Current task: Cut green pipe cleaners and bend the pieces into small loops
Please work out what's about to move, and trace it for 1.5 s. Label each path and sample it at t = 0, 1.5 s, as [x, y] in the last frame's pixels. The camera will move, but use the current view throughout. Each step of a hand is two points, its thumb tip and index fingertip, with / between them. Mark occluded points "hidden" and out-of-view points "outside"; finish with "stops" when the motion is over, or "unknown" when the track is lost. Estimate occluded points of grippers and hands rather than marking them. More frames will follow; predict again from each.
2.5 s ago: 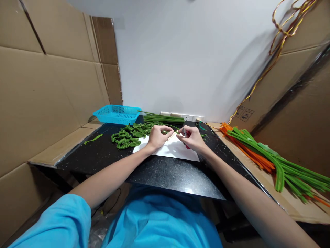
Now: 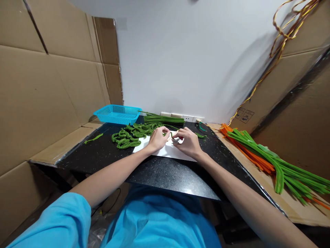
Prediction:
green pipe cleaner piece: [172, 136] [178, 132]
right hand: [175, 141]/[174, 140] [182, 136]/[184, 137]

